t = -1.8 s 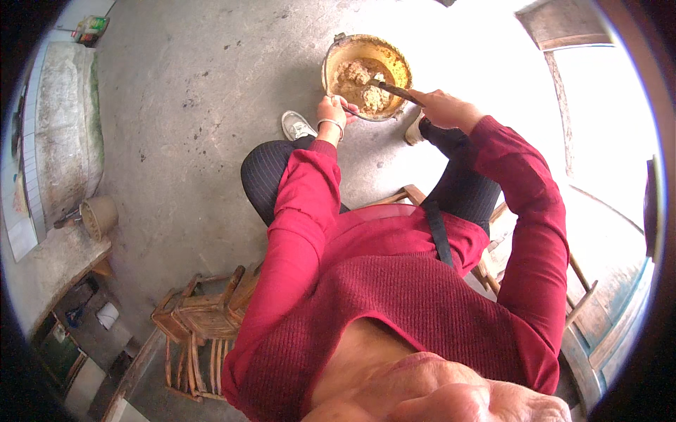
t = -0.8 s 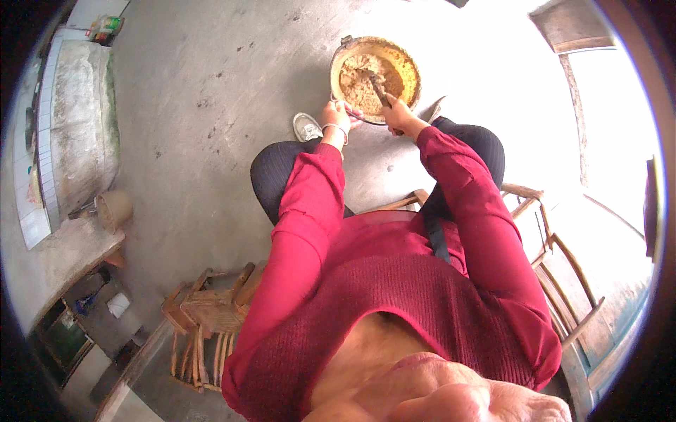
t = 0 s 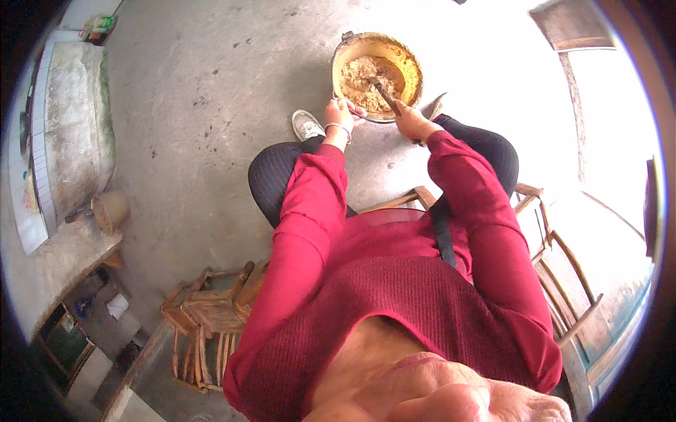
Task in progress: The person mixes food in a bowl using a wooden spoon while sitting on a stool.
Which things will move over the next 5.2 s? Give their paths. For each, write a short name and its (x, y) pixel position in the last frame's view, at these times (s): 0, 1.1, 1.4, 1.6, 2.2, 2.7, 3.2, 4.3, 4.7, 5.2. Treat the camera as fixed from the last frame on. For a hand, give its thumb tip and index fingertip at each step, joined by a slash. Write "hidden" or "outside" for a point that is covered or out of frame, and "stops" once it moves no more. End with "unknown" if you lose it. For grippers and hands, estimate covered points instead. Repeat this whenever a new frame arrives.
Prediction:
wooden-handled spoon: (386, 96) (388, 90) (390, 79) (371, 83) (394, 80) (400, 90) (413, 106) (404, 77) (368, 90) (395, 73)
right hand: (399, 116)/(395, 102) (395, 111)/(391, 107) (402, 108)/(403, 90) (389, 106)/(381, 86) (436, 94)/(407, 75) (411, 106)/(409, 96) (439, 128)/(431, 118) (410, 102)/(410, 88) (393, 110)/(378, 86) (439, 87)/(410, 70)

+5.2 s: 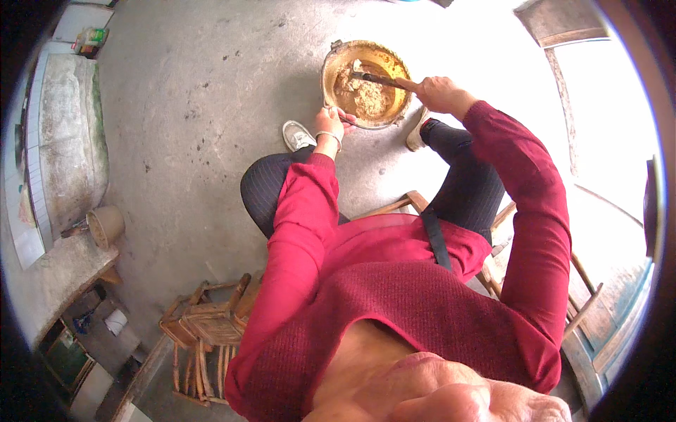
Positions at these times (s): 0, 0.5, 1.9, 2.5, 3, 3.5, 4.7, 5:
wooden-handled spoon: (382, 80) (417, 96) (416, 114) (413, 115) (419, 110) (407, 106) (370, 69) (359, 101)
left hand: (333, 107)/(341, 112) (335, 108)/(343, 113) (346, 102)/(353, 108) (345, 101)/(352, 107) (344, 101)/(352, 106) (342, 102)/(349, 105) (338, 103)/(345, 108) (336, 103)/(344, 109)
right hand: (426, 92)/(398, 77) (445, 118)/(436, 103) (444, 148)/(442, 128) (439, 142)/(437, 126) (439, 147)/(439, 134) (422, 137)/(416, 135) (375, 93)/(373, 73) (381, 131)/(370, 102)

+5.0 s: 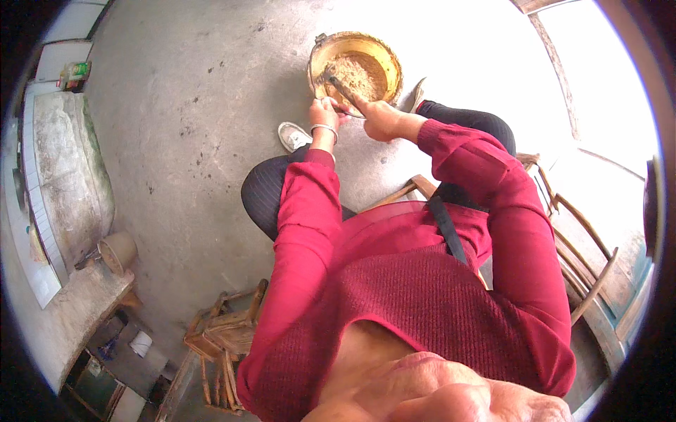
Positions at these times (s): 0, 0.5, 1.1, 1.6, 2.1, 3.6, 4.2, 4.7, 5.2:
wooden-handled spoon: (346, 93) (376, 78) (380, 88) (358, 77) (381, 70) (381, 96) (393, 103) (376, 95) (385, 90)
right hand: (373, 120)/(358, 92) (406, 96)/(389, 79) (396, 99)/(383, 87) (394, 80)/(366, 71) (405, 92)/(395, 74) (394, 126)/(392, 124) (423, 128)/(415, 109) (394, 121)/(391, 101) (404, 115)/(401, 94)

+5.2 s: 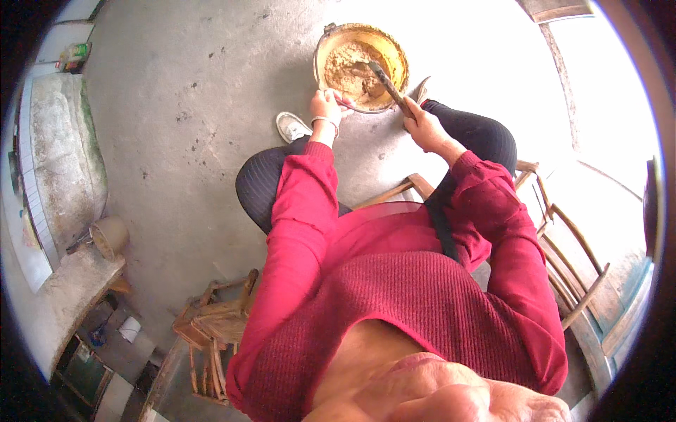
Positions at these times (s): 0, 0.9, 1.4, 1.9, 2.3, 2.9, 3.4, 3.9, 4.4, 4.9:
wooden-handled spoon: (390, 88) (365, 88) (353, 88) (378, 85) (394, 52) (378, 91) (389, 57) (363, 79) (385, 74) (391, 47)
left hand: (330, 91)/(337, 95) (324, 94)/(333, 100) (318, 103)/(326, 105) (317, 102)/(326, 106) (319, 101)/(327, 105) (319, 101)/(327, 106) (322, 97)/(331, 102) (322, 97)/(330, 102) (326, 101)/(334, 106) (330, 100)/(337, 104)
right hand: (407, 114)/(405, 93) (434, 81)/(405, 77) (380, 110)/(369, 93) (415, 79)/(395, 80) (436, 43)/(409, 43) (410, 88)/(391, 86) (422, 47)/(402, 49) (390, 86)/(371, 75) (409, 60)/(393, 63) (431, 56)/(419, 50)

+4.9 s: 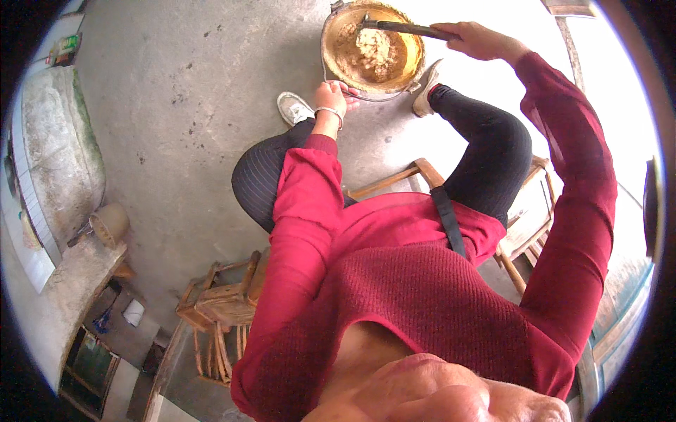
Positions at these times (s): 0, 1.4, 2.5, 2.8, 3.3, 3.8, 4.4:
wooden-handled spoon: (405, 28) (402, 87) (373, 55) (396, 69) (362, 61) (369, 50) (394, 52)
right hand: (449, 41)/(436, 33) (417, 92)/(424, 99) (397, 83)/(390, 61) (431, 96)/(419, 73) (387, 89)/(374, 63) (419, 69)/(394, 48) (417, 89)/(413, 74)

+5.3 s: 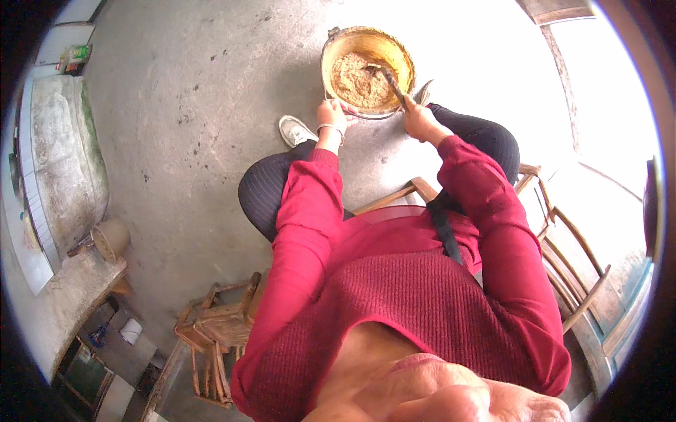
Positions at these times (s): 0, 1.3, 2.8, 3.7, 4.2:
wooden-handled spoon: (393, 84) (381, 88) (372, 70) (394, 97) (391, 64)
right hand: (411, 122)/(412, 111) (400, 105)/(397, 95) (422, 87)/(395, 69) (411, 125)/(410, 108) (418, 88)/(404, 66)

